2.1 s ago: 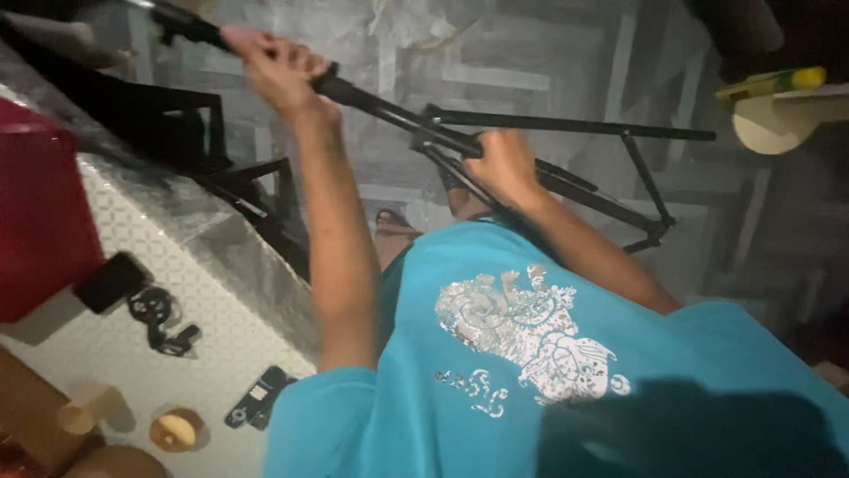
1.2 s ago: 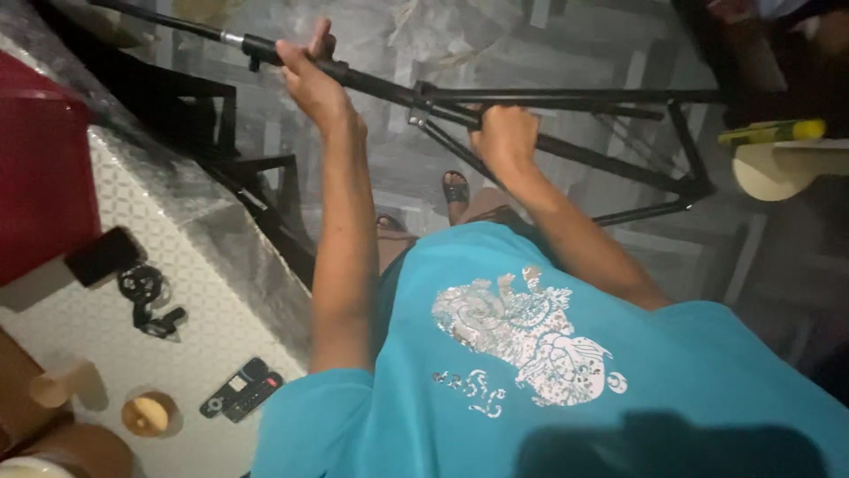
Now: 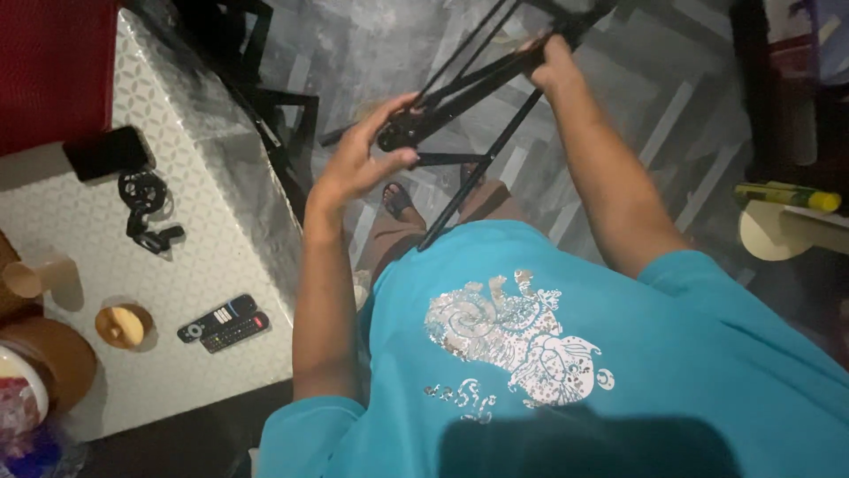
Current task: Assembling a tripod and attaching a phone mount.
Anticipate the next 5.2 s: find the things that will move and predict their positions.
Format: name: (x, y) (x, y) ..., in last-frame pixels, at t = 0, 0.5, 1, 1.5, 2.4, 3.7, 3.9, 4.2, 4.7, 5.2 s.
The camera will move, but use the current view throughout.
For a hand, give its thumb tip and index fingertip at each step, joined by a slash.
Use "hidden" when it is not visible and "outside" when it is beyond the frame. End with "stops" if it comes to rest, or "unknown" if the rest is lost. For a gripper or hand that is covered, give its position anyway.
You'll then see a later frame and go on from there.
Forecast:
black tripod stand: (497, 74) (461, 111) (422, 116) (419, 136) (410, 166) (427, 191) (421, 182) (415, 169) (422, 155) (415, 157)
left hand: (415, 159)/(414, 98) (457, 98)/(458, 92) (414, 104)/(415, 102) (409, 125)/(399, 143) (411, 130)/(417, 136) (406, 123)/(398, 123) (417, 118)/(398, 120) (392, 110)/(370, 119) (340, 103)/(333, 125) (321, 119)/(319, 129)
right hand: (546, 30)/(537, 34) (474, 91)/(464, 94) (420, 124)/(422, 105) (428, 147)/(426, 151) (418, 174)/(430, 183) (421, 165)/(417, 172) (425, 155)/(416, 174) (469, 160)/(466, 178) (504, 163)/(504, 163) (512, 159)/(511, 153)

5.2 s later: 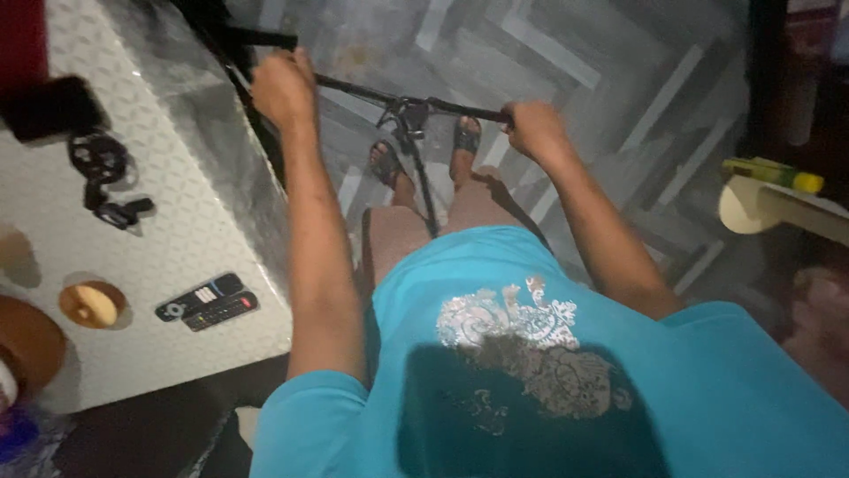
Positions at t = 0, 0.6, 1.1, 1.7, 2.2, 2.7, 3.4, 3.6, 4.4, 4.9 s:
black tripod stand: (410, 112) (419, 107) (418, 94) (420, 99) (416, 86) (420, 48) (506, 111) (534, 116) outside (442, 90)
left hand: (305, 48)/(301, 61) (325, 28)/(315, 47) (312, 54)/(309, 70) (306, 63)/(306, 80) (302, 52)/(297, 70) (338, 32)/(324, 55) (550, 163)/(567, 151) (544, 183)/(562, 157) outside (452, 64)/(455, 56)
right hand: (512, 130)/(510, 123) (504, 95)/(505, 83) (512, 88)/(512, 74) (503, 89)/(533, 50) (492, 154)/(496, 147) (516, 128)/(520, 114) (471, 87)/(479, 98) (494, 91)/(495, 94) (484, 102)/(491, 59) (449, 79)/(449, 68)

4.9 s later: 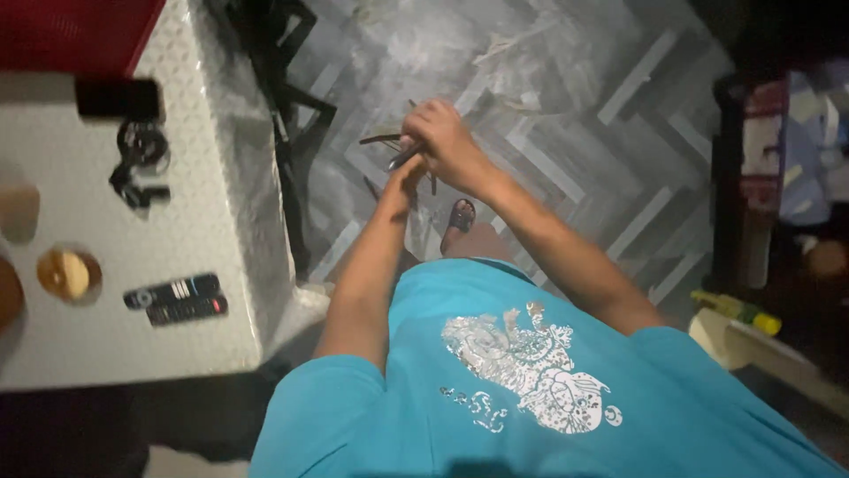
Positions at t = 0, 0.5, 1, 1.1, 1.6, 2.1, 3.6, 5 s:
black tripod stand: (414, 154) (401, 164) (360, 143) (358, 140) (353, 142) (354, 137) (351, 139) (342, 141)
black ring-shaped shock mount: (142, 146) (142, 146) (142, 146) (142, 146) (208, 63) (253, 43) (279, 38) (300, 48)
left hand: (431, 137)/(435, 132) (317, 177)/(299, 166) (166, 156)/(146, 143) (158, 155)/(151, 148) (287, 84)/(285, 72) (325, 84)/(319, 80) (328, 90)/(315, 71) (297, 85)/(301, 66)
right hand: (406, 141)/(405, 131) (405, 132)/(403, 127) (367, 129)/(367, 113) (367, 130)/(366, 109) (363, 119)/(360, 108) (349, 113)/(344, 101) (328, 100)/(326, 94) (318, 105)/(316, 106)

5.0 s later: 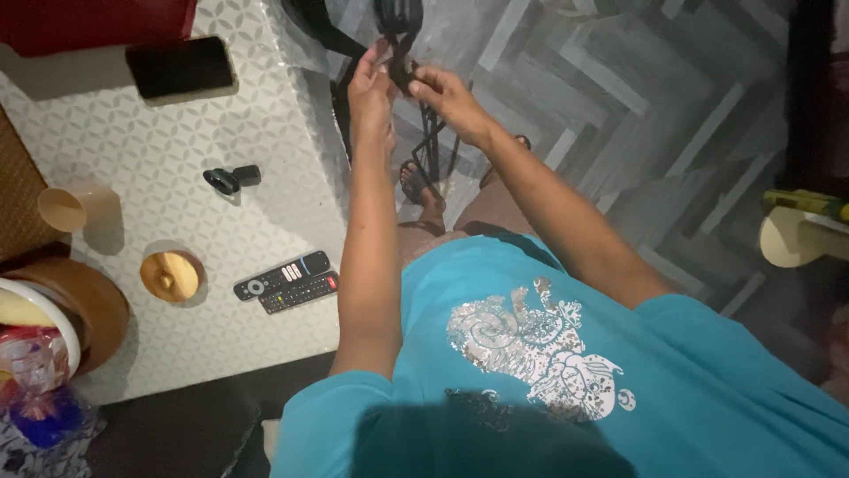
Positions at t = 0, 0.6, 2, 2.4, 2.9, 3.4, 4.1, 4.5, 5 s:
black tripod stand: (431, 123) (433, 125) (412, 130) (418, 126) (435, 126) (444, 130) (445, 133) stops
black ring-shaped shock mount: (398, 21) (377, 34) (250, 112) stops
small black clip mount: (231, 178) (231, 178) (231, 178) (235, 195) (376, 96) (414, 88) (419, 95) (419, 103) (417, 106)
left hand: (383, 63)/(385, 41) (394, 50)/(357, 24) (223, 148)/(186, 158) (244, 176)/(224, 177) (376, 81)/(343, 79) (391, 78)/(352, 50) (385, 63)/(373, 52) (384, 68)/(373, 65) (394, 91)/(383, 68)
right hand: (411, 85)/(405, 86) (408, 94)/(411, 86) (426, 102)/(420, 95) (427, 104)/(420, 96) (423, 102)/(415, 95) (423, 96)/(413, 89) (406, 108)/(409, 84) (408, 106)/(408, 86) (414, 106)/(411, 90)

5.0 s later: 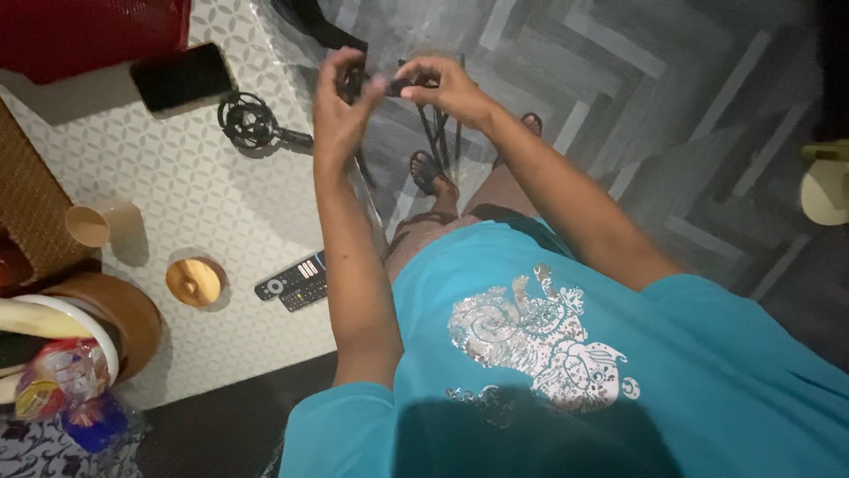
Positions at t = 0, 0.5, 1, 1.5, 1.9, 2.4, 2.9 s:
left hand: (377, 80)/(364, 59) (377, 76)/(356, 33) (380, 86)/(363, 52) (376, 86)/(376, 69) (372, 85)/(359, 71) (350, 69)/(362, 70) (371, 62)/(367, 64)
right hand: (403, 93)/(397, 78) (399, 92)/(395, 78) (398, 90)/(393, 86) (398, 90)/(389, 88) (395, 94)/(387, 78) (391, 100)/(388, 74) (387, 101)/(381, 85)

